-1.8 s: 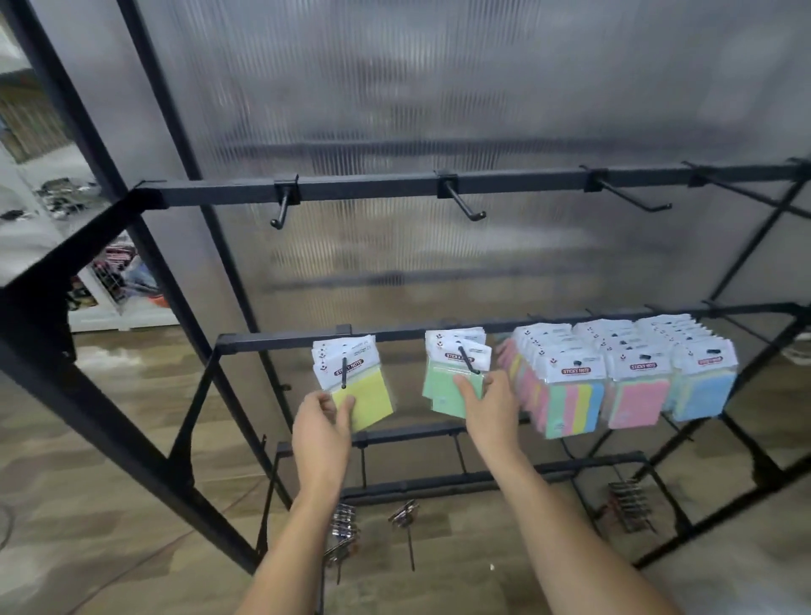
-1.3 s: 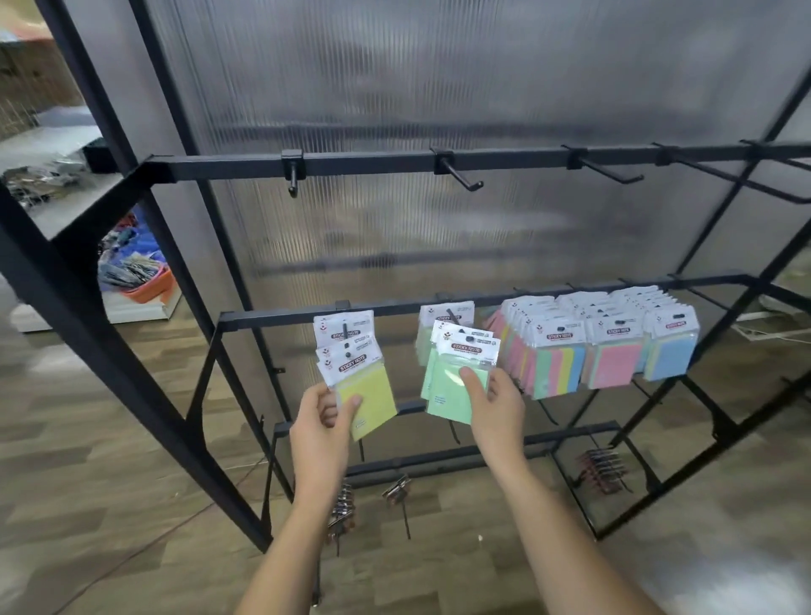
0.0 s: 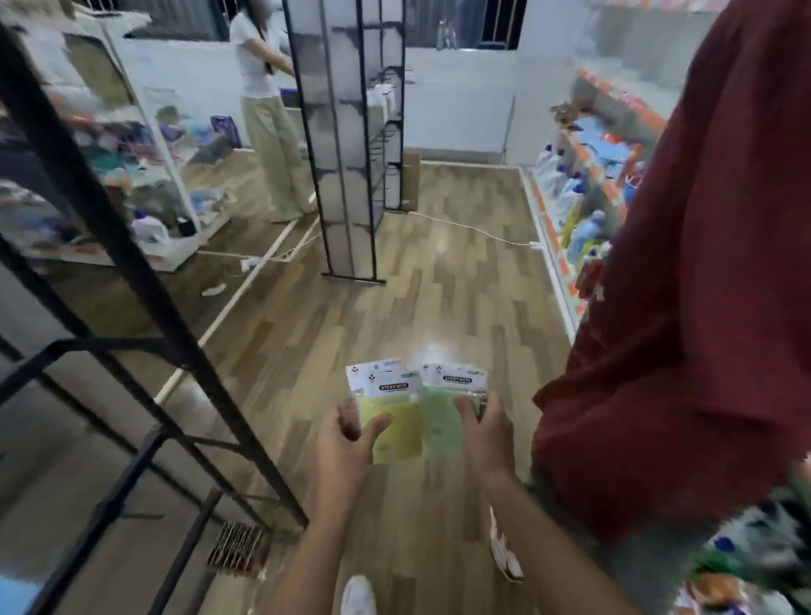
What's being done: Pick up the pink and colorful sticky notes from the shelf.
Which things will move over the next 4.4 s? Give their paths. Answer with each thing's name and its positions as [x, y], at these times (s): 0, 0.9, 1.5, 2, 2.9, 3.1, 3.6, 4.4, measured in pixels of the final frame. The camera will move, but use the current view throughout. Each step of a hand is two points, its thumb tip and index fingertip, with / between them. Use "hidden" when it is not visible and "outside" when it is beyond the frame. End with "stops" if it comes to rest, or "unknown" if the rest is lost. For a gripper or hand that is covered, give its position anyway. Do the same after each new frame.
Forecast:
green sticky note pack: [451, 410] [518, 218] [487, 143] [465, 116] [409, 107] [404, 98] [397, 101] [390, 100]
green sticky note pack: [435, 404] [507, 216] [478, 144] [456, 116] [403, 108] [397, 111] [394, 115] [400, 107]
yellow sticky note pack: [392, 418] [483, 198] [459, 146] [445, 120] [403, 113] [396, 113] [395, 117] [402, 109]
yellow sticky note pack: [376, 401] [477, 192] [453, 143] [439, 119] [398, 111] [392, 112] [391, 114] [400, 107]
left hand: [388, 418]/[361, 420] [478, 201]/[475, 193] [455, 147]/[452, 147] [443, 124]/[440, 120] [403, 111]/[397, 110] [397, 112]/[391, 111] [395, 115]/[391, 114] [402, 107]/[399, 105]
right hand: [459, 399]/[469, 403] [524, 214]/[528, 217] [490, 141]/[492, 142] [467, 114]/[468, 115] [407, 100]/[408, 102] [403, 91]/[404, 94] [392, 93]/[394, 97] [387, 91]/[389, 97]

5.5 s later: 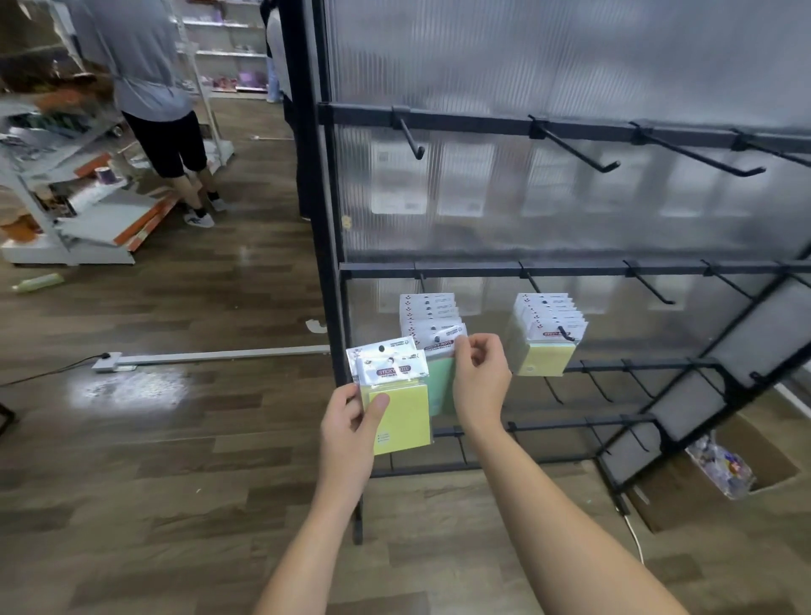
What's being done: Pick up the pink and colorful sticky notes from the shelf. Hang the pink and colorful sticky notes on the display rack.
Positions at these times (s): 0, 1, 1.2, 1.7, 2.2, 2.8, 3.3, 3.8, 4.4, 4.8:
yellow sticky note pack: [398, 406] [573, 377] [573, 377] [581, 343] hidden hidden hidden hidden hidden hidden
yellow sticky note pack: [376, 384] [515, 384] [517, 387] [556, 384] [586, 374] [573, 354] [557, 356] hidden hidden hidden
left hand: [382, 399]/[375, 390] [511, 389]/[508, 396] [514, 392]/[509, 398] [549, 388]/[545, 388] [531, 403]/[528, 394] [517, 401]/[511, 393] [389, 445]/[385, 447] outside outside outside
right hand: [465, 338]/[462, 349] [590, 331]/[597, 340] [589, 331]/[596, 339] [596, 343]/[598, 342] [598, 340]/[595, 362] [580, 333]/[583, 332] [409, 428]/[409, 427] outside outside outside

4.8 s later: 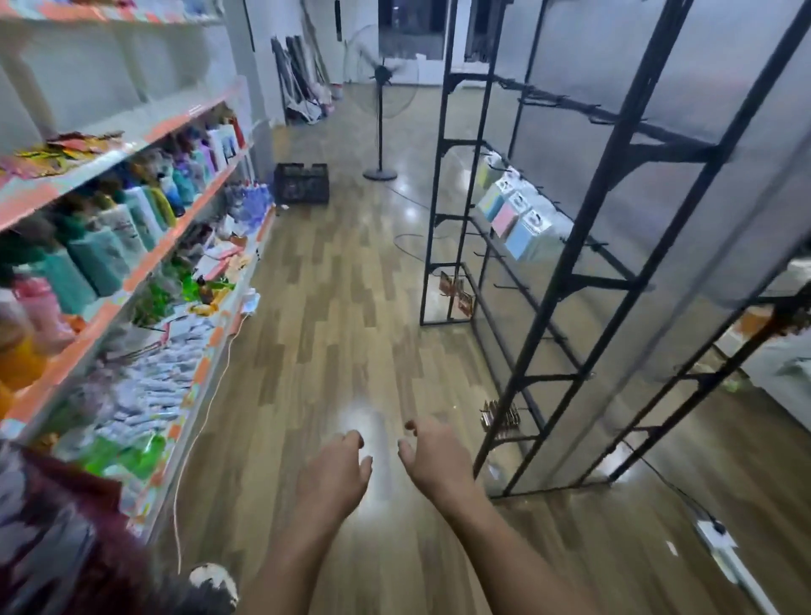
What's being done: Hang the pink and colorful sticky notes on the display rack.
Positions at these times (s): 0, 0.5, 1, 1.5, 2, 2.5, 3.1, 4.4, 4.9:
green sticky note pack: hidden [506, 184] [506, 184] [506, 184] [506, 184] [505, 184] [492, 178] [410, 276] [341, 401]
green sticky note pack: hidden hidden hidden hidden hidden hidden [499, 178] [423, 284] [359, 419]
yellow sticky note pack: hidden [488, 171] [488, 171] [488, 171] [488, 171] [489, 172] [481, 170] [435, 256] [395, 389]
yellow sticky note pack: hidden hidden hidden hidden hidden hidden [484, 163] [449, 251] [414, 393]
left hand: [371, 451]/[362, 438] [391, 288]/[387, 285] [392, 214]/[390, 213] [442, 189]/[442, 190] [475, 180]/[472, 174] [481, 172]/[481, 172] [476, 170]/[474, 170] [437, 252]/[441, 253] [402, 386]/[411, 387]
right hand: [401, 438]/[407, 423] [410, 284]/[416, 284] [414, 211]/[420, 214] [466, 193]/[481, 196] [497, 188]/[513, 196] [503, 186]/[507, 194] [493, 182]/[494, 186] [407, 284]/[400, 288] [336, 413]/[330, 415]

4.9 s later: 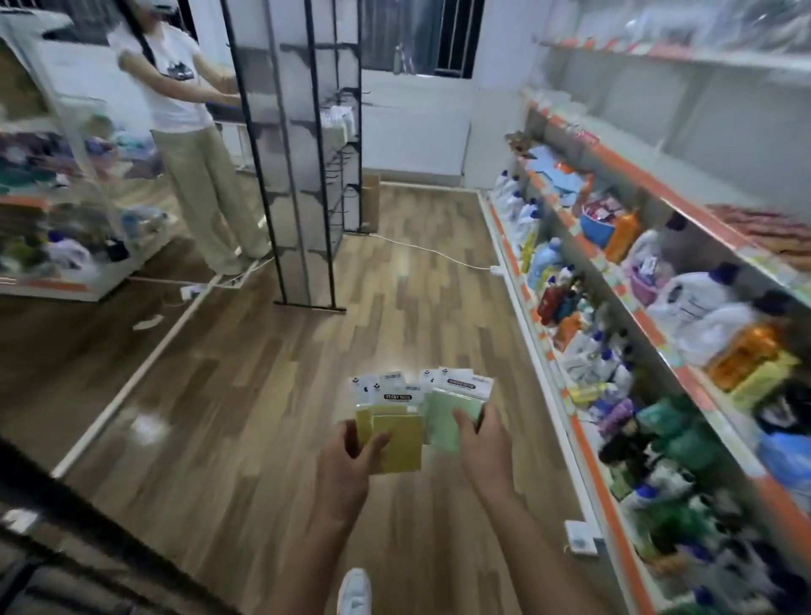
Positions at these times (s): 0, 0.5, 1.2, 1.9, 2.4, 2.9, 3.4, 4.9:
green sticky note pack: [456, 412] [467, 276] [450, 177] [423, 132] [385, 128] [366, 130] [355, 124] hidden
green sticky note pack: [436, 403] [456, 281] [440, 184] [415, 139] [373, 139] [356, 144] [349, 146] [347, 131]
yellow sticky note pack: [395, 430] [427, 268] [417, 176] [399, 137] [376, 136] [360, 136] [351, 137] [357, 131]
yellow sticky note pack: [376, 413] [415, 254] [409, 165] [393, 129] [375, 128] [360, 128] [350, 128] [354, 122]
left hand: [385, 437]/[375, 436] [417, 270]/[415, 269] [410, 177]/[409, 177] [395, 138]/[393, 138] [377, 136]/[375, 136] [365, 136]/[360, 137] [355, 138]/[350, 137] [356, 133]/[354, 132]
right hand: [459, 411]/[464, 416] [471, 277]/[473, 283] [452, 180]/[454, 182] [425, 135]/[427, 137] [385, 129]/[384, 130] [362, 122]/[364, 128] [350, 115]/[352, 121] [347, 113]/[351, 118]

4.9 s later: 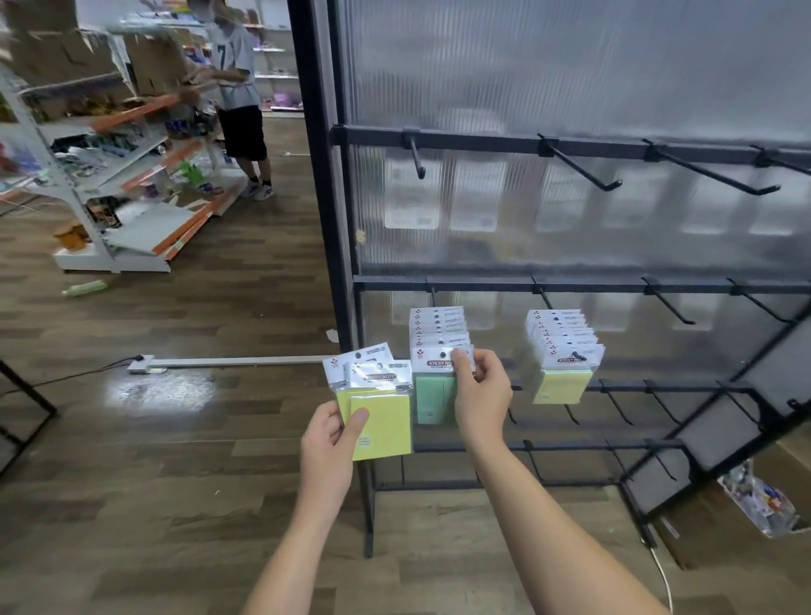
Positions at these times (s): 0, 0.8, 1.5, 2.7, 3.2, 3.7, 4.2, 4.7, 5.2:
yellow sticky note pack: [380, 411] [564, 400] [578, 381] hidden hidden hidden hidden hidden hidden
yellow sticky note pack: [356, 388] [502, 388] [547, 403] [583, 380] [566, 383] hidden hidden hidden hidden
left hand: [363, 414]/[361, 407] [489, 399]/[485, 405] [529, 416]/[529, 414] [512, 428]/[508, 424] [338, 484]/[331, 488] outside outside outside outside
right hand: [460, 351]/[460, 370] [601, 364]/[597, 374] [597, 358]/[599, 360] [593, 359]/[597, 360] [349, 436]/[353, 436] outside outside outside outside

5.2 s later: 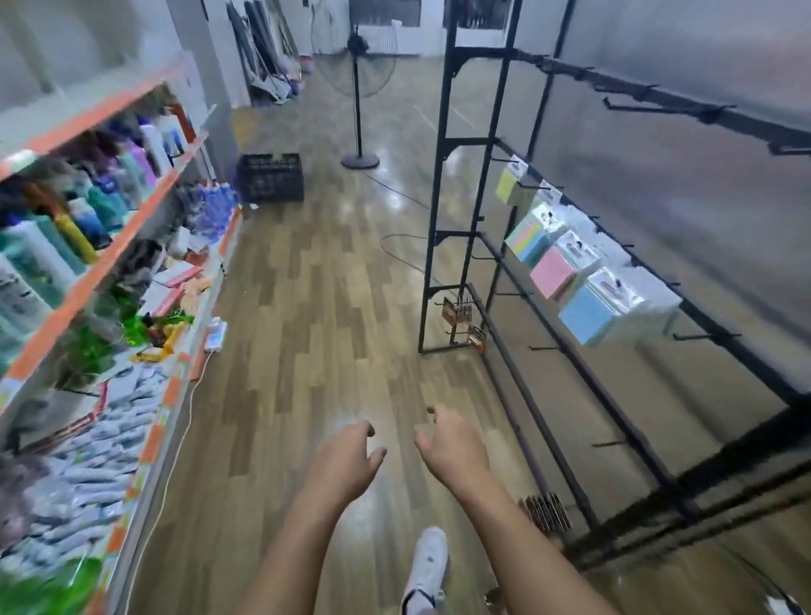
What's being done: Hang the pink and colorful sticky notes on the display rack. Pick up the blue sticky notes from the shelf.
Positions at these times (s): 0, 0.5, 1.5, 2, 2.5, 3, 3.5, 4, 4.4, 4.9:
green sticky note packs: [545, 199] [545, 199] [545, 199] [539, 202] [524, 190] [510, 181] [491, 176] [474, 283] [431, 436] outside
yellow sticky note packs: [509, 181] [509, 181] [509, 181] [512, 176] [501, 171] [487, 173] [473, 175] [481, 258] [479, 394] outside
left hand: [384, 447]/[369, 433] [370, 258]/[361, 257] [493, 195]/[491, 186] [506, 186]/[498, 182] [493, 181]/[486, 178] [481, 179]/[480, 180] [465, 183]/[465, 181] [472, 263]/[475, 257] [469, 392]/[479, 382] outside
right hand: [419, 429]/[428, 410] [396, 252]/[405, 250] [531, 215]/[560, 228] [539, 216]/[546, 225] [528, 209]/[525, 214] [514, 200]/[509, 201] [495, 195]/[492, 199] [471, 313]/[467, 316] [414, 473]/[410, 489] outside

